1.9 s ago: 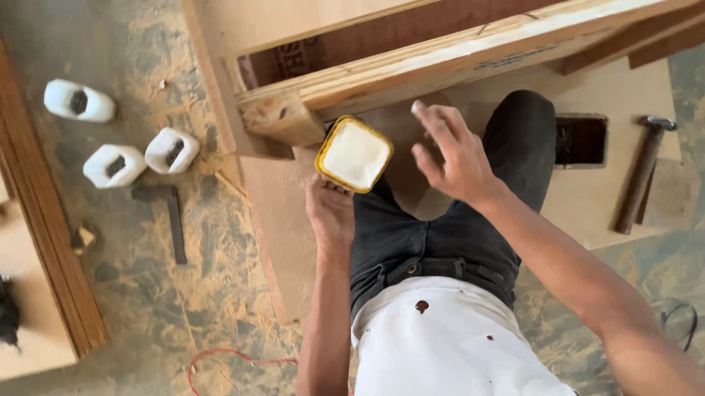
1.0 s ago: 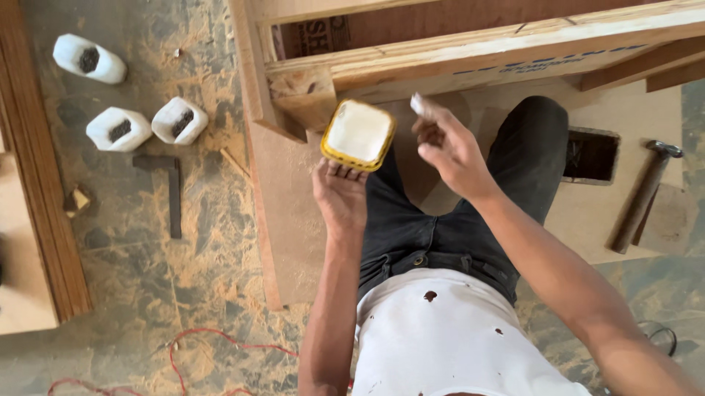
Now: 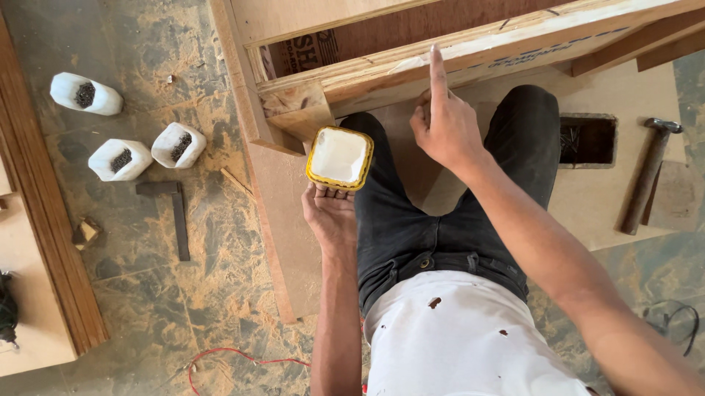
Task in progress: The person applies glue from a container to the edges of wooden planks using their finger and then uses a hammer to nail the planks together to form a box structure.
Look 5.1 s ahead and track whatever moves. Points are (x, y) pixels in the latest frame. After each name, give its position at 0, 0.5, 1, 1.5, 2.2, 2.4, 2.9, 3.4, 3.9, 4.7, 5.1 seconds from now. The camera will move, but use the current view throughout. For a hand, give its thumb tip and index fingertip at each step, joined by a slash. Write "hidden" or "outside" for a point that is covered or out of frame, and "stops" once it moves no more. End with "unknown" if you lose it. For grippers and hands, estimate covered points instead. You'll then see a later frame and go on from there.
yellow square glue container: (339, 158) (339, 159) (339, 162) (335, 165) (332, 168) (331, 170) (333, 176) (338, 173) (347, 173) (350, 147) (415, 38)
left hand: (310, 184)/(323, 181) (309, 186)/(324, 180) (308, 187)/(322, 182) (306, 193)/(323, 182) (305, 194)/(317, 181) (303, 198)/(313, 178) (307, 203)/(323, 189) (310, 200)/(327, 184) (315, 199)/(331, 184) (308, 193)/(324, 181) (364, 89)/(379, 55)
right hand: (420, 109)/(441, 43) (413, 119)/(428, 54) (392, 120)/(411, 61) (381, 135)/(386, 72) (380, 134)/(386, 66) (374, 138)/(383, 69) (371, 149)/(351, 101) (361, 185)/(348, 143) (366, 212)/(348, 153) (400, 200)/(394, 87) (463, 111)/outside

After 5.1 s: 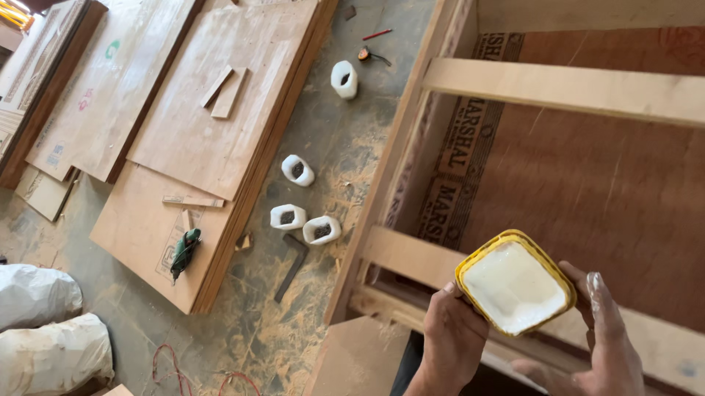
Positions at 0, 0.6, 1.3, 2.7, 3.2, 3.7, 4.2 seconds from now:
yellow square glue container: (514, 283) (570, 238) (443, 321) (367, 327) (352, 331) (350, 330) (365, 339)
left hand: (451, 286)/(480, 272) (509, 234)/(542, 225) (387, 314)/(403, 323) (326, 334)/(346, 331) (312, 337)/(339, 329) (310, 338)/(337, 328) (326, 340)/(348, 330)
right hand: (518, 365)/(596, 281) (634, 259)/(605, 260) (432, 394)/(492, 315) (414, 365)/(416, 327) (433, 324)/(453, 284) (428, 325)/(438, 281) (408, 312)/(428, 276)

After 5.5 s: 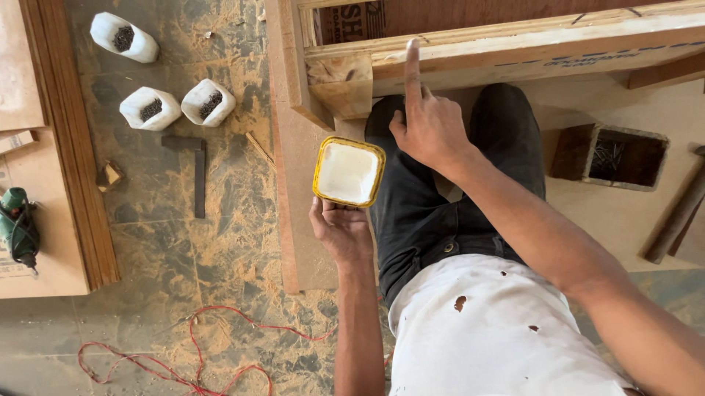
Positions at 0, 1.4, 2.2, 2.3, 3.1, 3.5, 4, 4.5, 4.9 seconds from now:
yellow square glue container: (348, 172) (346, 175) (339, 177) (339, 177) (342, 172) (356, 162) (347, 160) (330, 168) (315, 176)
left hand: (313, 200)/(333, 180) (311, 204)/(329, 184) (306, 207)/(323, 188) (307, 208)/(323, 188) (309, 203)/(323, 185) (316, 191)/(332, 180) (314, 192)/(330, 184) (305, 206)/(320, 189) (290, 214)/(305, 193)
right hand: (402, 118)/(419, 48) (379, 120)/(378, 48) (373, 122)/(366, 57) (371, 122)/(353, 63) (385, 118)/(364, 62) (376, 219)/(363, 160) (366, 206)/(360, 153) (370, 131)/(352, 76) (346, 130)/(350, 102)

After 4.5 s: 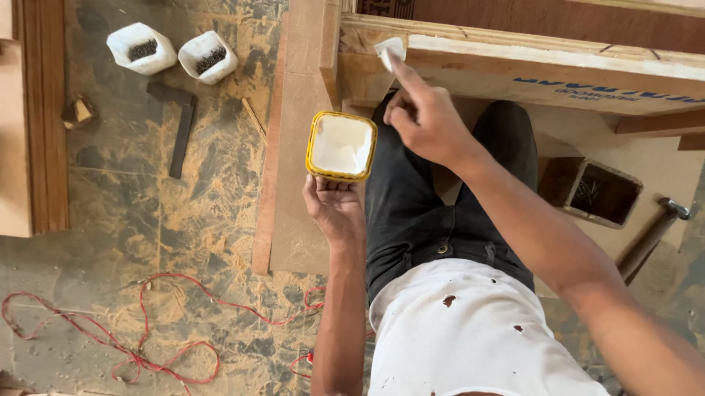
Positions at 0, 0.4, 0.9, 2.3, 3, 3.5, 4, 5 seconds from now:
yellow square glue container: (340, 146) (322, 151) (322, 160) (317, 165) (317, 167) (354, 146) (334, 137) (338, 146)
left hand: (308, 179)/(325, 166) (290, 186)/(308, 168) (288, 189)/(306, 173) (284, 192)/(301, 175) (285, 193)/(300, 177) (315, 173)/(329, 160) (300, 174)/(317, 154) (304, 177)/(321, 165)
right hand: (395, 114)/(391, 55) (363, 111)/(374, 84) (359, 116)/(381, 39) (356, 96)/(343, 39) (369, 116)/(358, 53) (364, 210)/(348, 140) (378, 193)/(362, 146) (431, 75)/(409, 22)

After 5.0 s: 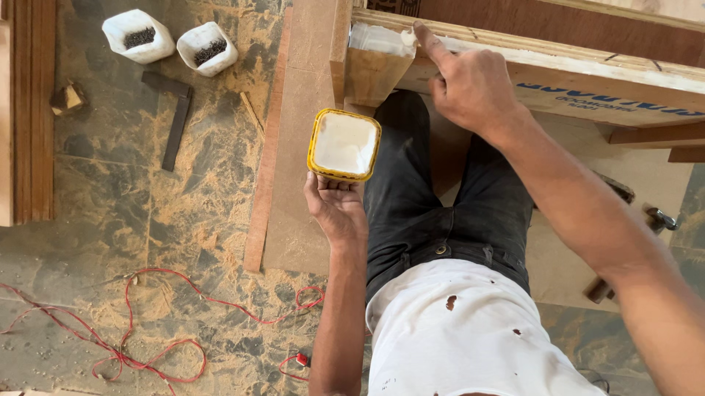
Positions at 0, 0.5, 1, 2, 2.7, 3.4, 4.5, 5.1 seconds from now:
yellow square glue container: (344, 145) (345, 147) (344, 147) (430, 154) (692, 198) outside (697, 322) (697, 322)
long narrow plywood plank: (655, 10) (655, 10) (655, 10) (655, 10) (655, 10) (655, 10) outside hidden
left hand: (308, 175)/(325, 163) (309, 175)/(326, 165) (309, 175)/(327, 162) (364, 159)/(387, 151) (564, 170)/(581, 172) (638, 231)/(631, 241) outside unknown
right hand: (440, 77)/(421, 23) (435, 83)/(414, 26) (441, 79)/(422, 18) (530, 151)/(509, 113) outside (619, 275)/outside (701, 238)/outside unknown

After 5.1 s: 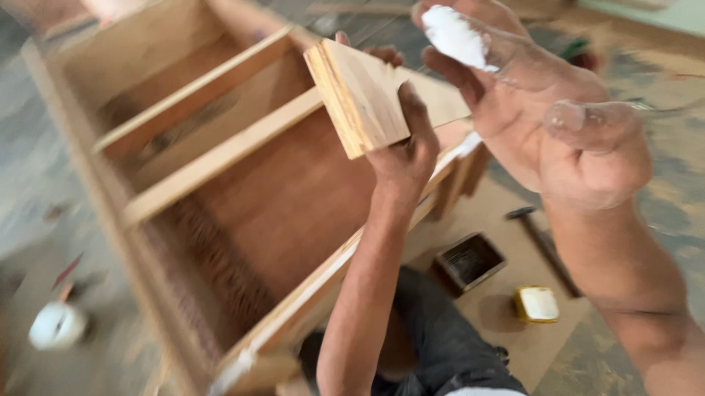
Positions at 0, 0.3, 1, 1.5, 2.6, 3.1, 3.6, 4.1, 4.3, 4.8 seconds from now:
long narrow plywood plank: (391, 101) (480, 59) (505, 50) (515, 37) (498, 72) (487, 71) (485, 70) (485, 63) (481, 46) (463, 64)
left hand: (413, 90)/(360, 57) (511, 73)/outside (551, 75)/outside (560, 63)/outside (535, 85)/outside (521, 79)/outside (518, 79)/outside (514, 73)/outside (501, 71)/outside (487, 90)/outside
right hand: (550, 119)/(480, 64) (661, 89)/outside (612, 91)/outside (607, 159)/(620, 2) (630, 76)/outside (604, 53)/outside (584, 78)/(533, 51) (539, 29)/outside (550, 37)/outside outside

